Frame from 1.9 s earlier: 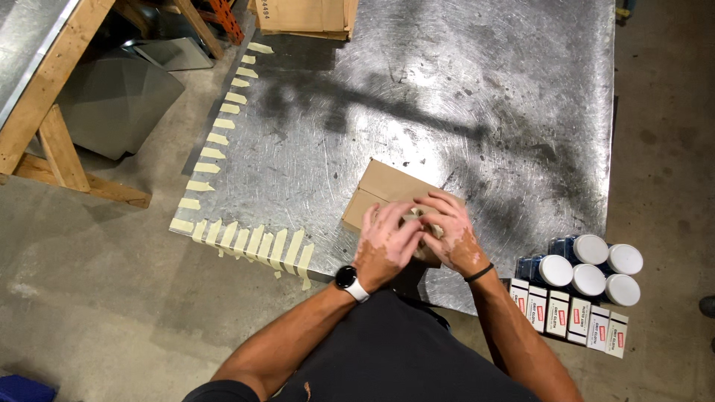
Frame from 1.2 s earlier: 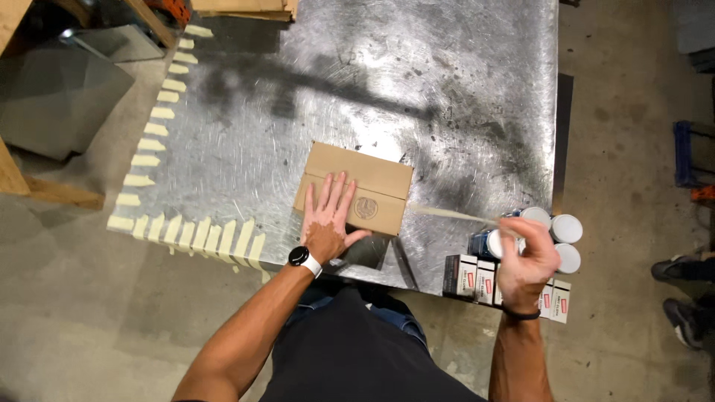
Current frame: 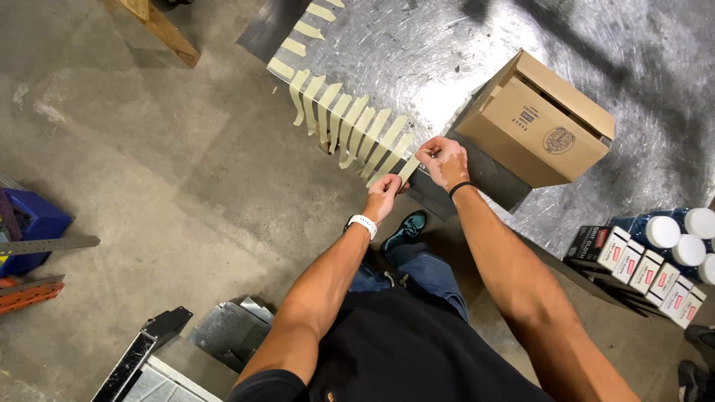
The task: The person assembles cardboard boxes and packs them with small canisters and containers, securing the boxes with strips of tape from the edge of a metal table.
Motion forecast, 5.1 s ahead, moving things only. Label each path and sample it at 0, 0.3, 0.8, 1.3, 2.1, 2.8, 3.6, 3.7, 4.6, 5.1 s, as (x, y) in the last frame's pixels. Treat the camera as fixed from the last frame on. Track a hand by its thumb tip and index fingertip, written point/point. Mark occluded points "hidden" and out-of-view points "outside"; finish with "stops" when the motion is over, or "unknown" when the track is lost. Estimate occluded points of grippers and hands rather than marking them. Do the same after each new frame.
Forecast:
small cardboard box: (538, 123) (538, 123) (538, 123) (538, 123) (549, 128) (546, 133) (559, 131) (557, 133) (555, 133) (547, 128)
masking tape strip: (409, 169) (409, 165) (407, 170) (412, 164) (460, 117) stops
blue jar with white lid: hidden hidden hidden hidden hidden (692, 105) (692, 105) (692, 105) (674, 105) outside
left hand: (401, 178)/(408, 181) (402, 176)/(408, 179) (402, 180)/(400, 186) (420, 204)/(403, 224) (539, 99)/(556, 68) (557, 65)/(533, 46) (535, 92)/(512, 57) (523, 98)/(512, 61) (510, 99)/(528, 66) (504, 97)/(514, 65)
right hand: (416, 156)/(419, 152) (416, 152)/(419, 149) (417, 150)/(437, 146) (419, 140)/(439, 153) (557, 170)/(588, 157) (535, 187)/(554, 148) (530, 179)/(618, 142) (535, 180)/(613, 143) (553, 143)/(596, 109) (707, 146)/outside

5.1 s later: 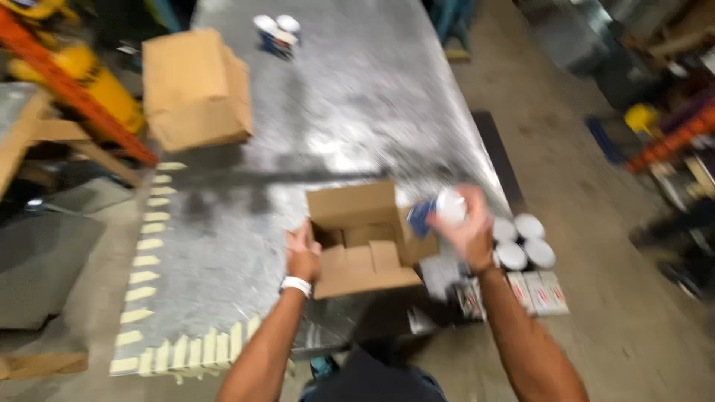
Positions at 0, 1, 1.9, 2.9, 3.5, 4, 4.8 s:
blue jar with white lid: (437, 212) (466, 236) stops
masking tape strip: hidden hidden (356, 199) (345, 225) (345, 225) (374, 223) (412, 200)
left hand: (316, 244)/(306, 221) (319, 237)/(300, 219) (310, 212)/(305, 208) (316, 235)/(315, 235) (309, 224)/(306, 224) (328, 249)/(304, 202) (324, 240)/(325, 213)
right hand: (424, 218)/(454, 191) (433, 212)/(441, 205) (418, 214)/(412, 203) (367, 244)/(375, 199) (359, 245)/(359, 207) (335, 244)/(319, 230) (448, 179)/(443, 180)

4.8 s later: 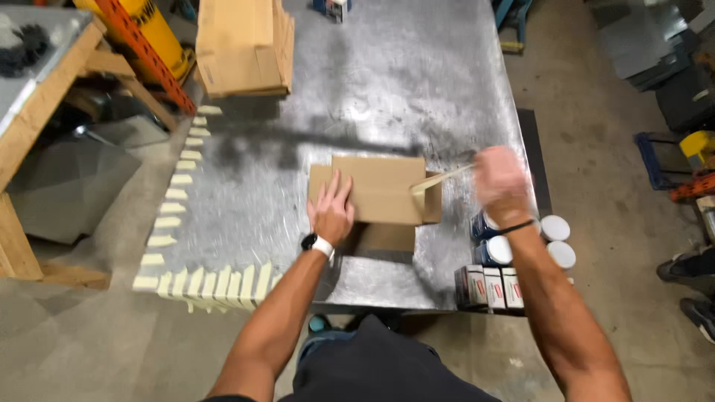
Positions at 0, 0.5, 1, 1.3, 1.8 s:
masking tape strip: (441, 179) (508, 189) (327, 324) (314, 317) (317, 302)
left hand: (346, 206)/(352, 179) (349, 196)/(350, 173) (337, 334)/(338, 346) (320, 323)/(327, 324) (322, 314)/(330, 314)
right hand: (483, 163)/(477, 163) (515, 195)/(517, 201) (333, 313)/(330, 306) (316, 301)/(318, 297) (312, 292)/(315, 280)

